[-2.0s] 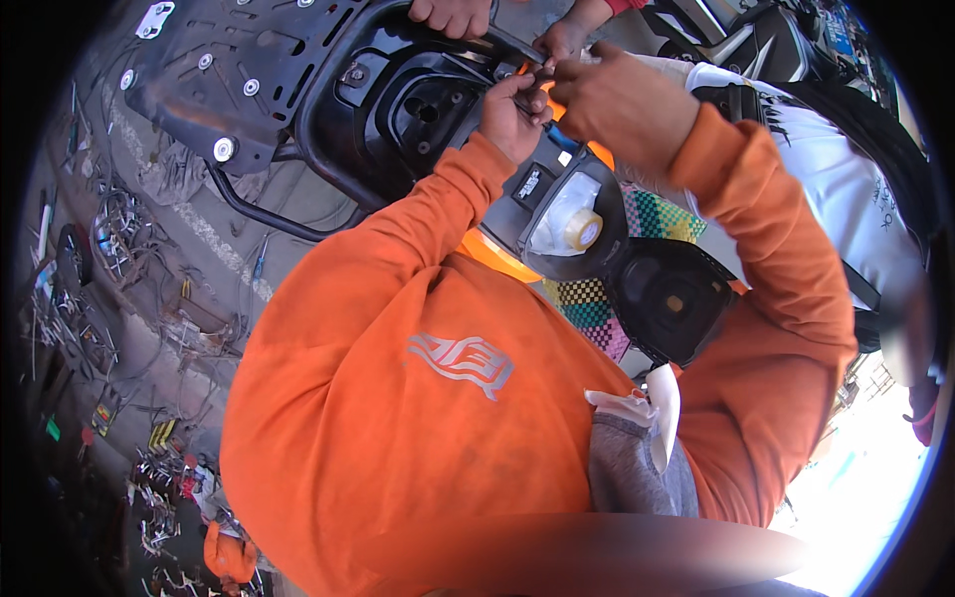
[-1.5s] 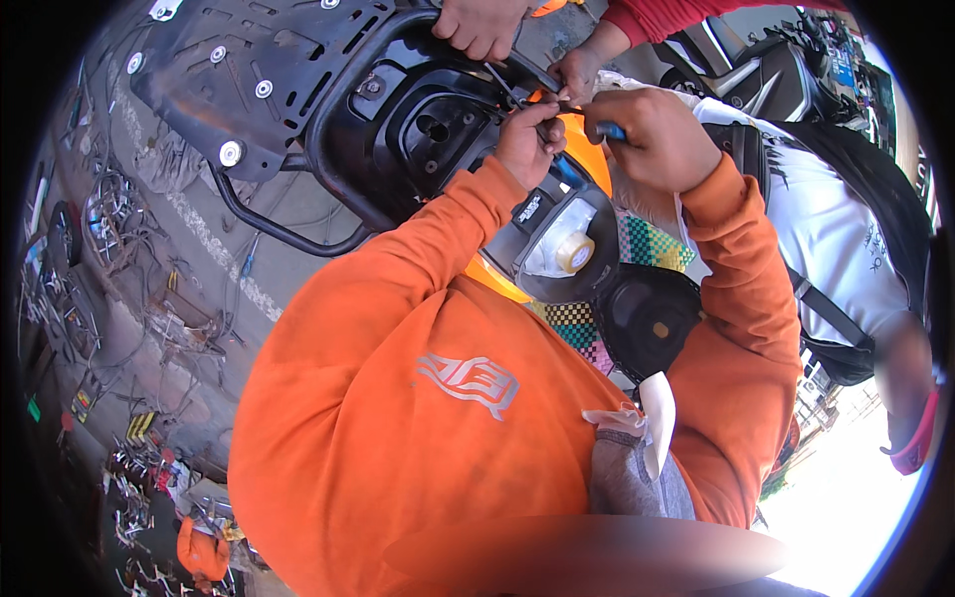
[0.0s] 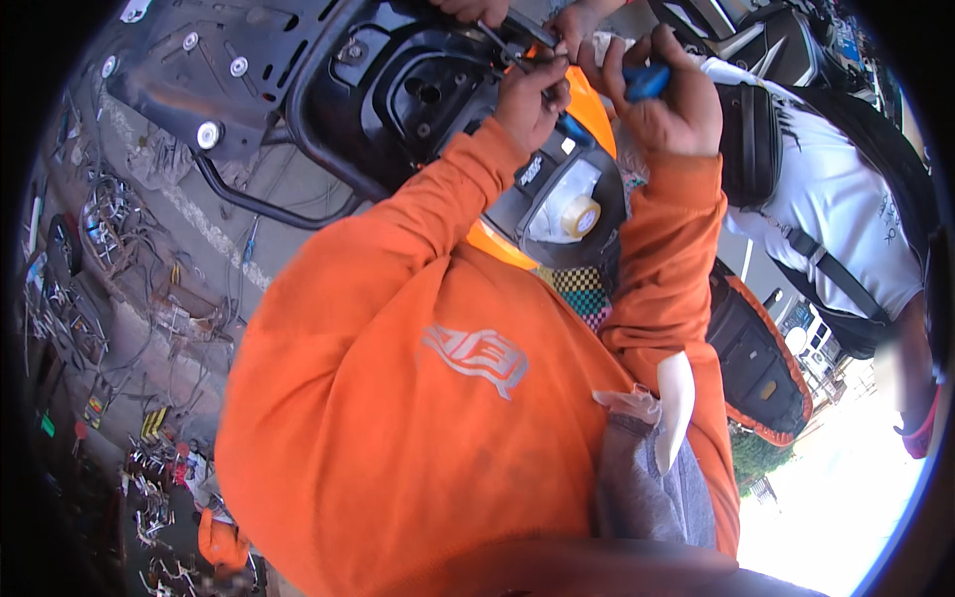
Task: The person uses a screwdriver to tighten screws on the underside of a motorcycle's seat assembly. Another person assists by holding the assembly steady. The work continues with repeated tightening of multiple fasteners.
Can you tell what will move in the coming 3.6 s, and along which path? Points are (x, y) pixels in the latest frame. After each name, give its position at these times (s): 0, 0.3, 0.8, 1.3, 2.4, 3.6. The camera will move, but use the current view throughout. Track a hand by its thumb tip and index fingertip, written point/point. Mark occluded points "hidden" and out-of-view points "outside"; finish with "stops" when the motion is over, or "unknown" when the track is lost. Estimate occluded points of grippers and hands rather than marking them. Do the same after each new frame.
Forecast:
blue T-handle hex driver: (627, 79) (614, 72) (605, 66) (598, 67) (597, 45) (591, 41)
slimmer blue T-handle hex driver: (525, 70) (538, 83) (537, 85) (534, 90) (536, 91) (505, 59)
left hand: (557, 64)/(553, 59) (563, 58)/(558, 58) (556, 54)/(558, 54) (550, 51)/(552, 53) (550, 52)/(562, 65) (536, 49)/(549, 56)
right hand: (659, 37)/(646, 42) (638, 106)/(657, 43) (626, 49)/(647, 66) (613, 46)/(637, 8) (577, 60)/(634, 70) (576, 42)/(597, 44)

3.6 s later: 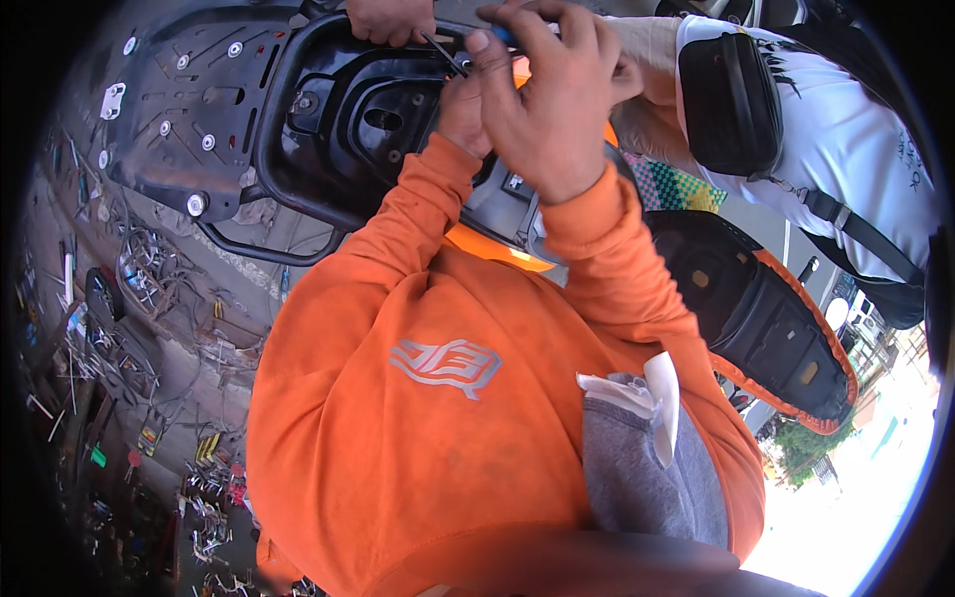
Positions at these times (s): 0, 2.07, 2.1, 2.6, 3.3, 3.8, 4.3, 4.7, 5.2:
blue T-handle hex driver: (498, 34) (568, 53) (569, 54) (512, 74) (652, 207) (407, 130) (430, 350) (379, 386) (350, 328)
slimmer blue T-handle hex driver: (460, 70) (483, 104) (483, 105) (473, 114) (487, 185) (357, 359) (372, 408) (371, 390) (346, 340)
metal T-handle socket wrench: hidden hidden hidden hidden hidden hidden hidden (323, 314) (368, 248)
long silver bolt: hidden hidden hidden hidden (460, 118) (323, 335) (338, 401) (336, 354) (336, 323)
left hand: (486, 52)/(505, 55) (482, 66)/(497, 62) (483, 67)/(497, 62) (453, 62)/(471, 75) (466, 132)/(482, 148) (333, 345)/(343, 331) (342, 402)/(351, 401) (337, 370)/(349, 374) (340, 327)/(350, 326)
right hand: (480, 41)/(508, 35) (563, 42)/outside (568, 31)/outside (560, 102)/(520, 87) (718, 252)/(754, 212) (410, 141)/(405, 115) (443, 359)/(441, 330) (407, 356)/(392, 355) (396, 251)/(404, 255)

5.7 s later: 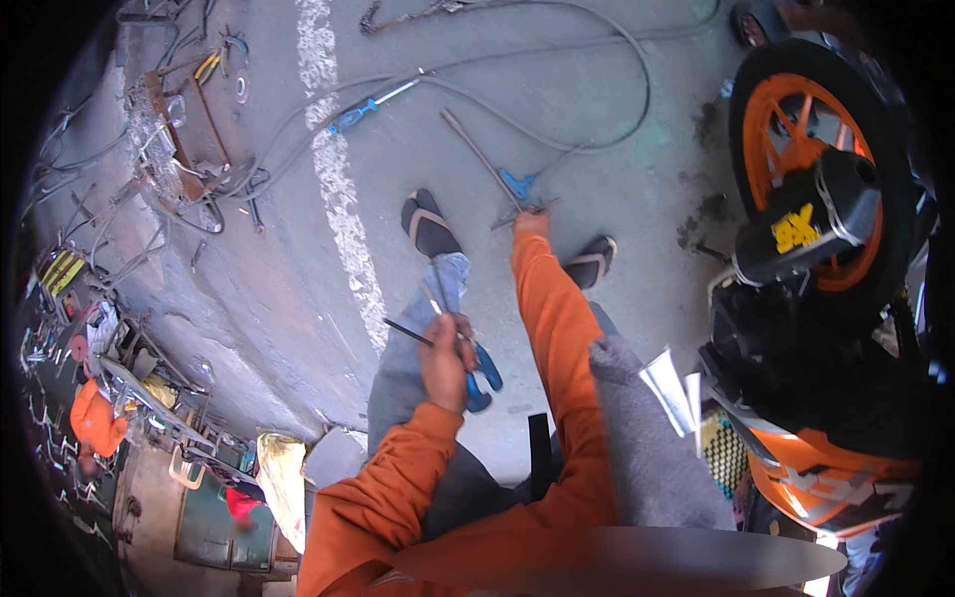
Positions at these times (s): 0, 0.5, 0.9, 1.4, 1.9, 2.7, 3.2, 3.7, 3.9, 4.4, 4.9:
blue T-handle hex driver: (463, 331) (445, 421) hidden hidden hidden hidden hidden hidden hidden hidden hidden
slimmer blue T-handle hex driver: (445, 355) (397, 423) (265, 272) hidden hidden outside (301, 73) (323, 110) (285, 65) (314, 13) outside
metal T-handle socket wrench: (492, 170) (799, 452) hidden hidden hidden hidden hidden hidden hidden hidden hidden
left hand: (443, 314)/(464, 323) (399, 358)/(426, 358) (268, 208)/(294, 215) (331, 245)/(338, 253) (346, 144)/(345, 163) outside (362, 60)/(363, 79) (380, 95)/(373, 116) (330, 62)/(328, 84) (380, 15)/(363, 41) outside
right hand: (530, 205)/(533, 210) (771, 453)/(786, 436) unknown

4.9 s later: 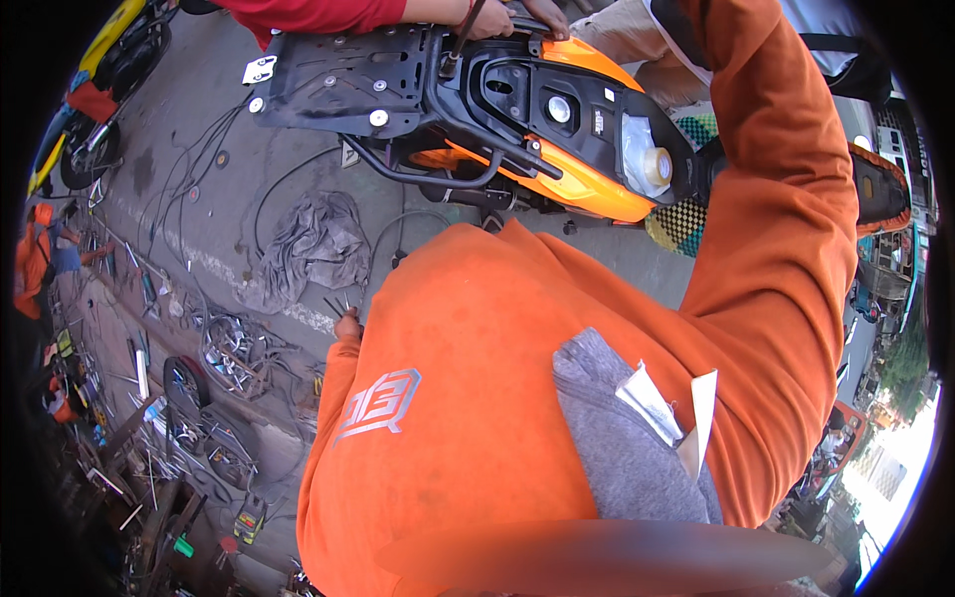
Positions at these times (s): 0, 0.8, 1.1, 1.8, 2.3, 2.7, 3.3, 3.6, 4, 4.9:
blue T-handle hex driver: hidden hidden hidden hidden (451, 387) (507, 294) (608, 147) (596, 142) (597, 143) (592, 135)
slimmer blue T-handle hex driver: (342, 316) (364, 336) (387, 357) (449, 408) (440, 397) (488, 310) (567, 175) (565, 176) (567, 183) (564, 170)
metal T-handle socket wrench: (470, 21) (442, 35) (428, 46) (588, 98) (433, 310) (403, 243) stops
long silver bolt: hidden hidden hidden hidden (412, 378) (464, 277) (557, 124) (554, 123) (557, 122) (541, 120)
left hand: (352, 306)/(355, 314) (377, 323)/(380, 327) (415, 351)/(420, 353) (437, 392)/(444, 390) (421, 387)/(429, 376) (472, 291)/(484, 281) (566, 138)/(571, 134) (563, 137)/(570, 136) (563, 138)/(576, 139) (551, 134)/(564, 136)
right hand: outside outside outside (629, 179)/(609, 172) (470, 309)/(459, 291) (544, 311)/(525, 296) (616, 145)/(612, 147) (609, 143)/(608, 144) (607, 144)/(609, 147) (609, 119)/(599, 110)

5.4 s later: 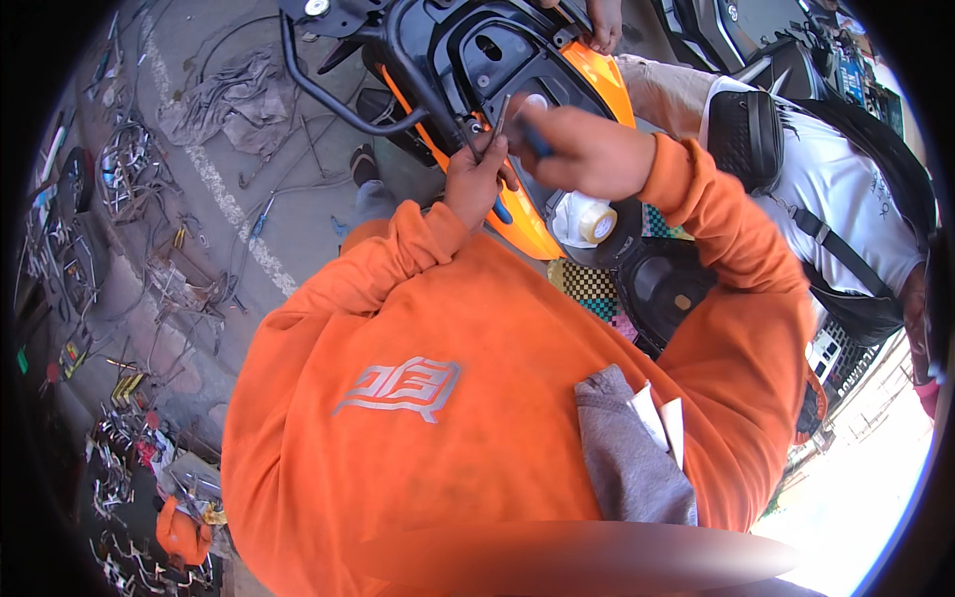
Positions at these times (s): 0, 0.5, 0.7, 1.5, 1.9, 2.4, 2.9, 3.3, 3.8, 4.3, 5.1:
blue T-handle hex driver: (525, 136) (545, 163) (537, 159) (546, 163) (538, 146) (535, 152) (541, 155) (509, 145) (643, 185) (633, 181) (653, 127)
slimmer blue T-handle hex driver: (483, 176) (482, 175) (475, 178) (485, 176) (479, 181) (470, 165) (466, 181) (446, 178) (508, 125) (550, 117) (549, 93)
long silver bolt: (503, 113) (516, 120) (512, 121) (515, 122) (509, 120) (512, 116) (503, 111) (479, 85) (525, 69) (569, 82) (567, 61)
left hand: (501, 140)/(515, 140) (511, 139)/(523, 143) (509, 140)/(523, 143) (514, 142)/(528, 148) (512, 145)/(524, 143) (508, 136)/(518, 146) (494, 130)/(505, 138) (464, 113)/(476, 123) (531, 75)/(541, 86) (578, 83)/(583, 95) (569, 64)/(576, 74)
right hand: (531, 172)/(509, 141) (547, 163)/(583, 141) (533, 180)/(554, 154) (594, 155)/(568, 135) (542, 180)/(530, 155) (540, 159)/(579, 123) (504, 186)/(513, 152) (535, 175)/(513, 147) (658, 228)/(660, 222) (646, 232)/(648, 226) (660, 173)/(661, 160)

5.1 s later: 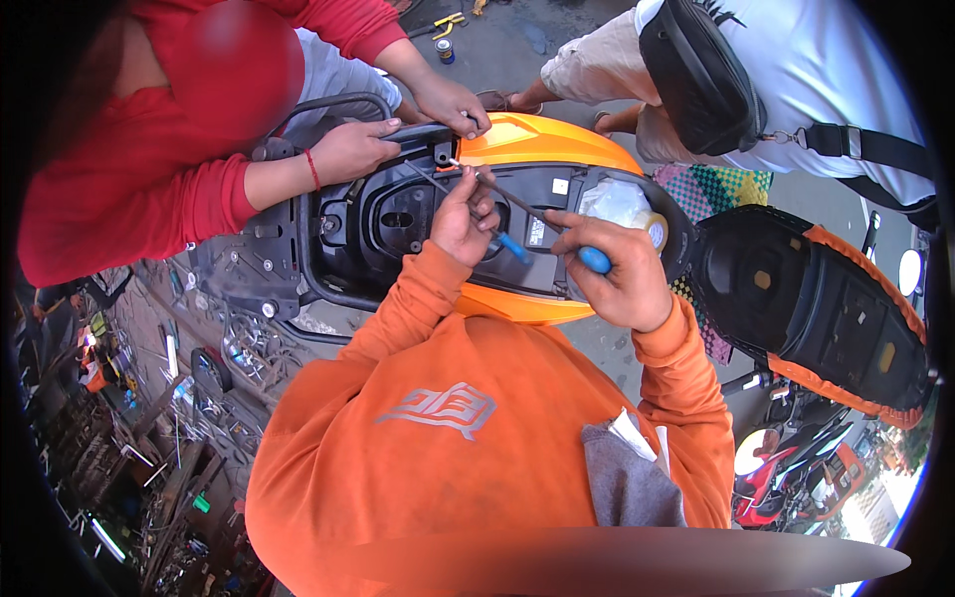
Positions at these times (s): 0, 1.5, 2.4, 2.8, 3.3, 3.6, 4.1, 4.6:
blue T-handle hex driver: (540, 216) (461, 144) (472, 145) (472, 134) (470, 131) (471, 137) (459, 140) (455, 145)
slimmer blue T-handle hex driver: (472, 212) (477, 187) (481, 163) (481, 164) (480, 165) (485, 168) (475, 172) (458, 219)
long silver bolt: (464, 167) (454, 166) hidden hidden hidden hidden hidden (442, 153)
left hand: (466, 170)/(484, 169) (457, 152)/(471, 146) (464, 134)/(475, 128) (464, 133)/(473, 130) (464, 134)/(471, 129) (466, 134)/(470, 131) (461, 135)/(467, 134) (443, 180)/(456, 174)
right hand: (577, 259)/(566, 249) (453, 163)/(442, 152) (493, 166)/(487, 117) (441, 91)/(474, 88) (465, 85)/(466, 41) (503, 155)/(477, 115) (454, 140)/(485, 120) (440, 164)/(458, 131)

